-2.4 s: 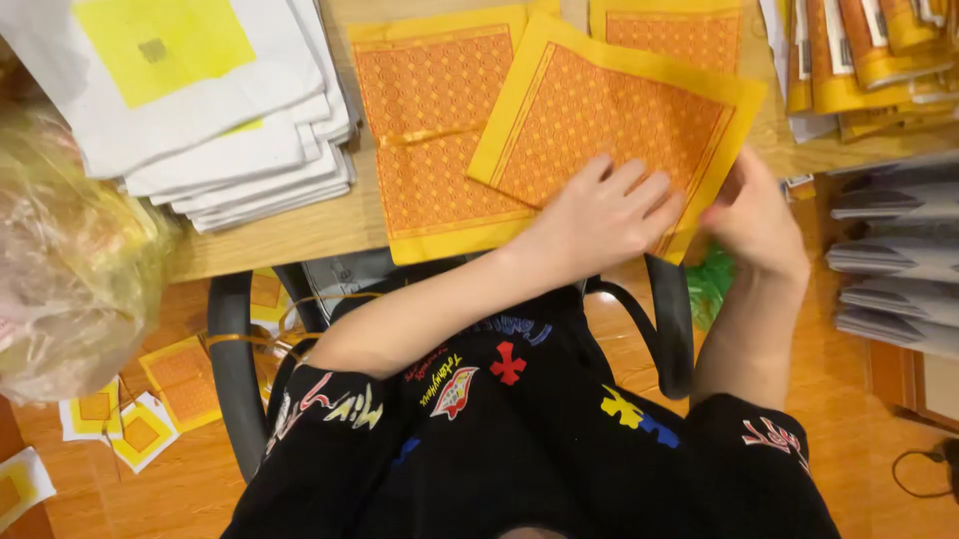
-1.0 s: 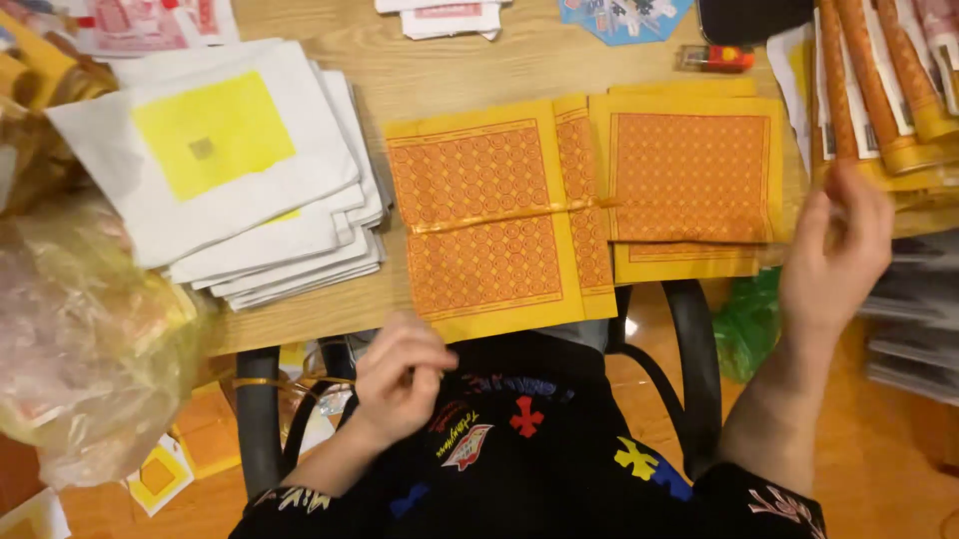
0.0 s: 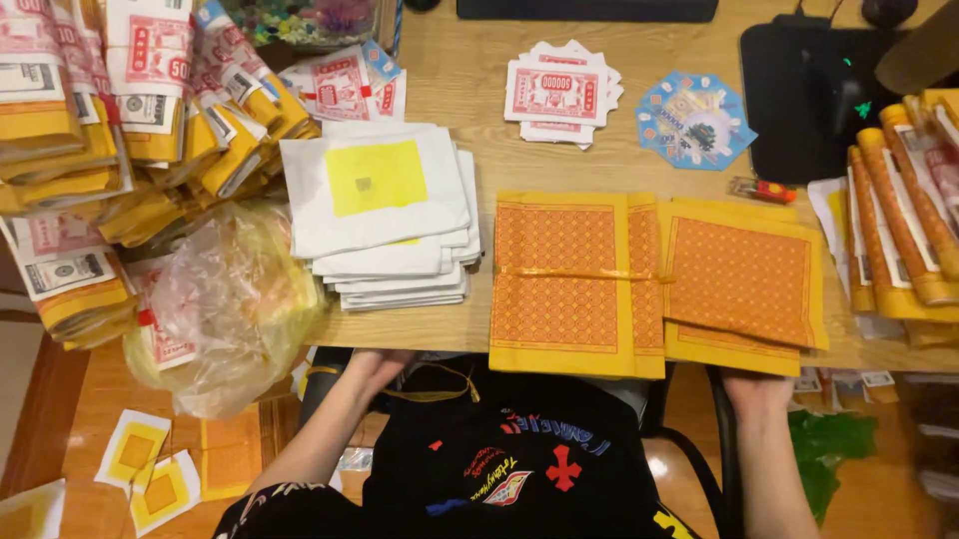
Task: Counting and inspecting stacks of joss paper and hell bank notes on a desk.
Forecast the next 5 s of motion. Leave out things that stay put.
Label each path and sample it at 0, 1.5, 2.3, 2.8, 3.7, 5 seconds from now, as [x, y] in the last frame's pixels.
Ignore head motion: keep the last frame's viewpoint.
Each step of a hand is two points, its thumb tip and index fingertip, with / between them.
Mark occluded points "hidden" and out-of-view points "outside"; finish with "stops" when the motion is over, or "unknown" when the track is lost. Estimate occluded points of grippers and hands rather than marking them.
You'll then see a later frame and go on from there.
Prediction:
orange and yellow joss paper batch: [562, 281] [562, 281] [562, 281] [558, 276] [582, 329] [571, 331]
left hand: [351, 372]/[362, 355] [338, 357]/[333, 355] [534, 385]/[548, 381] [570, 369]/[577, 345] [547, 369]/[552, 354] [579, 392]/[567, 328]
right hand: [698, 421]/[666, 390] [699, 485]/[713, 471] [673, 367]/[659, 377] [640, 291]/[632, 288] [639, 334]/[701, 290] [598, 413]/[617, 300]

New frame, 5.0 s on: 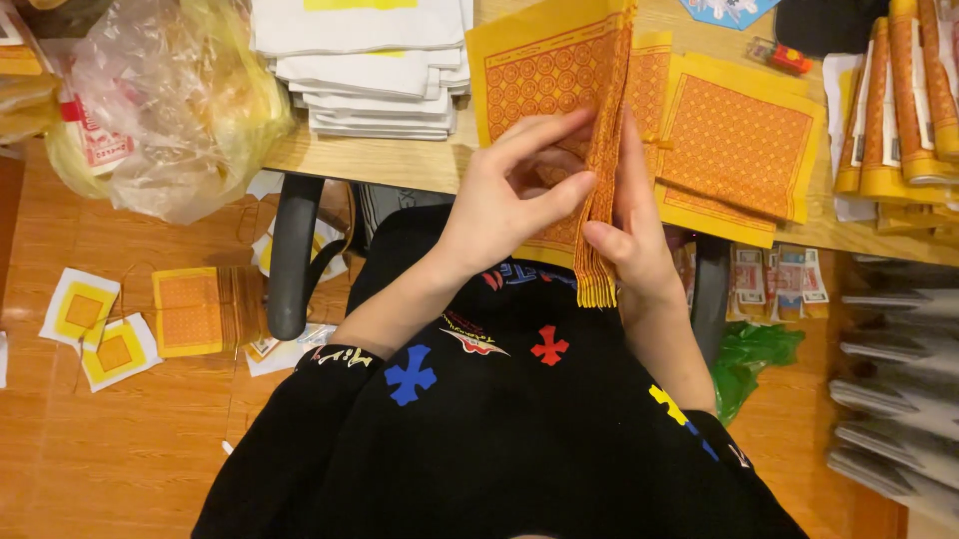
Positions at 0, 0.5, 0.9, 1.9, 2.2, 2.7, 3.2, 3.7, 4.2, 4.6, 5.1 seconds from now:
orange and yellow joss paper batch: [577, 142] [587, 144] [588, 149] [587, 155] [581, 143] [552, 148] [528, 137] [511, 135] [654, 195] [764, 123] [744, 137]
orange and yellow joss paper batch: hidden hidden hidden hidden hidden [583, 150] [762, 165] [738, 160] [729, 210] stops
left hand: [587, 179]/[585, 108] [577, 180]/[584, 131] [573, 179]/[582, 132] [584, 182]/[586, 112] [570, 174]/[578, 156] [578, 179]/[512, 67] [521, 128]/[505, 74] [506, 109]/[488, 59] [643, 252]/[712, 237] [563, 221]/[557, 165] [534, 221]/[530, 145]
right hand: [596, 223]/[632, 110] [593, 221]/[631, 100] [596, 220]/[639, 108] [596, 222]/[631, 106] [592, 219]/[638, 105] [560, 216]/[600, 98] [855, 142]/[853, 118] [809, 148]/[824, 135] [711, 202]/[715, 197] [820, 172]/[830, 175] [835, 171]/[870, 151]

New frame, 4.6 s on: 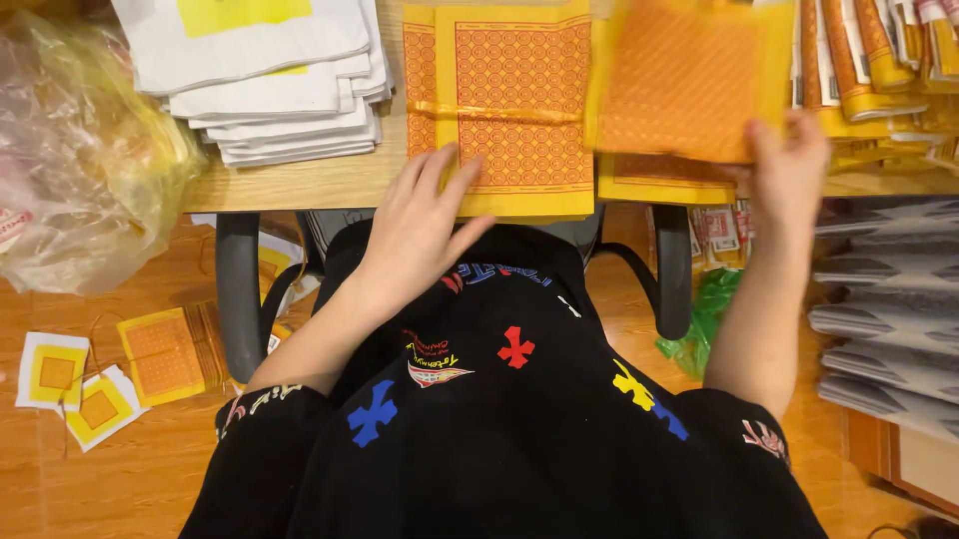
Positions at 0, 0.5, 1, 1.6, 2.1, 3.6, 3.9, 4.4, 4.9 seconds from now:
orange and yellow joss paper batch: [689, 81] [671, 99] stops
orange and yellow joss paper batch: [515, 111] [515, 111] [515, 111] [477, 133] [495, 208] [475, 147] [467, 145] [467, 149] [462, 151]
left hand: [496, 220]/[479, 163] [471, 222]/[450, 145] [452, 189]/[405, 122] [397, 143]/[403, 114] [462, 214]/[427, 137] [510, 170]/[487, 128] [508, 173]/[489, 131] [497, 174]/[492, 143] [491, 173]/[489, 152]
right hand: [752, 124]/[763, 125] [765, 121]/[795, 97] [537, 176]/[540, 128] [506, 189]/[513, 175] [570, 210]/[558, 199] [487, 199]/[521, 111] [497, 198]/[526, 116] [509, 198]/[525, 117] [506, 202]/[517, 122]

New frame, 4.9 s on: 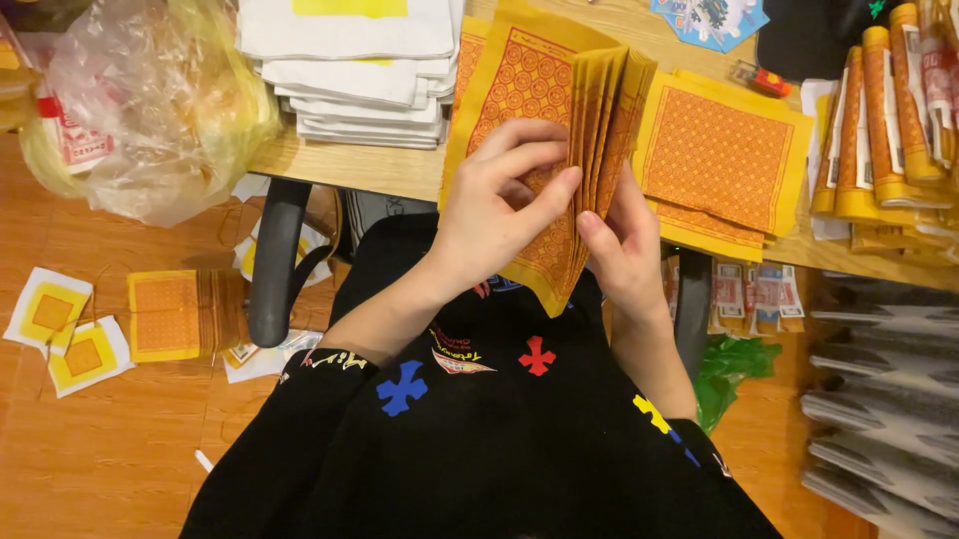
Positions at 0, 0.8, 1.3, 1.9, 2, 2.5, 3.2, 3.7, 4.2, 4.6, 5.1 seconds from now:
orange and yellow joss paper batch: [551, 153] [547, 153] [479, 146] [454, 139] [506, 105] [682, 167] [735, 154] stops
orange and yellow joss paper batch: hidden hidden [735, 171] [728, 161] [717, 230] stops
orange and yellow joss paper batch: [564, 113] [564, 113] [564, 113] [564, 113] [564, 113] [564, 113] [564, 113] [554, 114] [623, 166] [607, 155] [619, 168]
left hand: [576, 176]/[576, 158] [580, 175]/[566, 156] [471, 139]/[454, 129] [449, 143]/[436, 125] [518, 211]/[531, 180] [606, 251]/[653, 221] [501, 224]/[526, 188] [515, 177]/[515, 177] [494, 239]/[506, 159] [569, 192]/[584, 149] [590, 197]/[576, 135]
right hand: [575, 209]/[598, 139] [553, 213]/[592, 143] [822, 181]/[851, 121] [809, 144]/[834, 127] [819, 142]/[805, 127] [786, 182]/[794, 183] [844, 176]/[846, 162] [610, 219]/[601, 197] [638, 193]/[653, 181] [577, 215]/[623, 137] [555, 252]/[613, 131]

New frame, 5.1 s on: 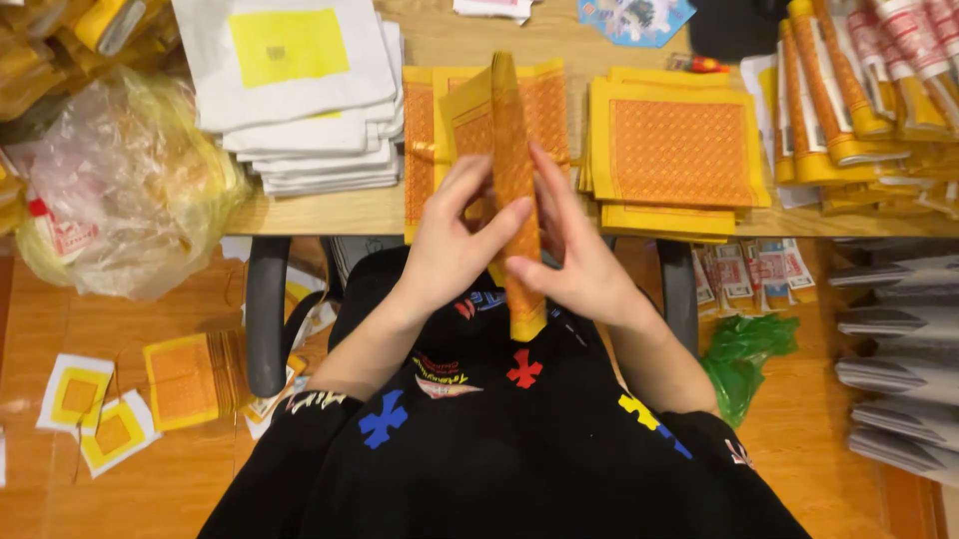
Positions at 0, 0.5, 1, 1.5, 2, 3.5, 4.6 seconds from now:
orange and yellow joss paper batch: [509, 187] [486, 185] [482, 189] [485, 188] [498, 181] [572, 189] [657, 151]
orange and yellow joss paper batch: hidden hidden hidden hidden [548, 184] [696, 130] [696, 130]
orange and yellow joss paper batch: hidden hidden hidden hidden hidden [499, 125] [499, 161]
left hand: [527, 210]/[507, 155] [523, 208]/[500, 145] [518, 207]/[503, 149] [518, 208]/[506, 153] [504, 194]/[507, 174] [568, 237]/[621, 224] [481, 225]/[482, 216]
right hand: [506, 267]/[538, 146] [507, 263]/[541, 140] [518, 248]/[541, 147] [517, 248]/[539, 148] [554, 235]/[551, 173] [675, 191]/[671, 168] [586, 221]/[558, 188]

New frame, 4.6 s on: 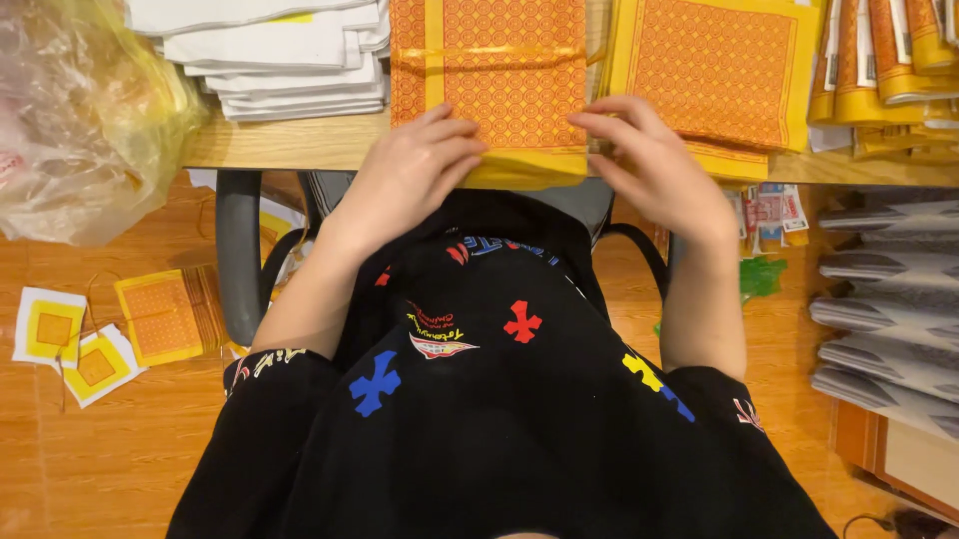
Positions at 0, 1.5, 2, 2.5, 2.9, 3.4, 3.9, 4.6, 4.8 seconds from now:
orange and yellow joss paper batch: [506, 82] [531, 119] [507, 125] stops
left hand: [480, 161]/[482, 150] [567, 154]/[557, 94] [568, 127]/[530, 14] [559, 127]/[524, 20] [552, 124]/[508, 11] [551, 122]/outside [559, 127]/[475, 2] [534, 121]/[536, 73] [560, 124]/[540, 91]
right hand: [601, 160]/[572, 119] [538, 232]/[595, 100] [557, 185]/[569, 91] [573, 181]/[575, 88] [563, 181]/[577, 92] [557, 179]/[591, 95] [556, 182]/[584, 98] [556, 173]/[579, 95] [557, 176]/[587, 108]

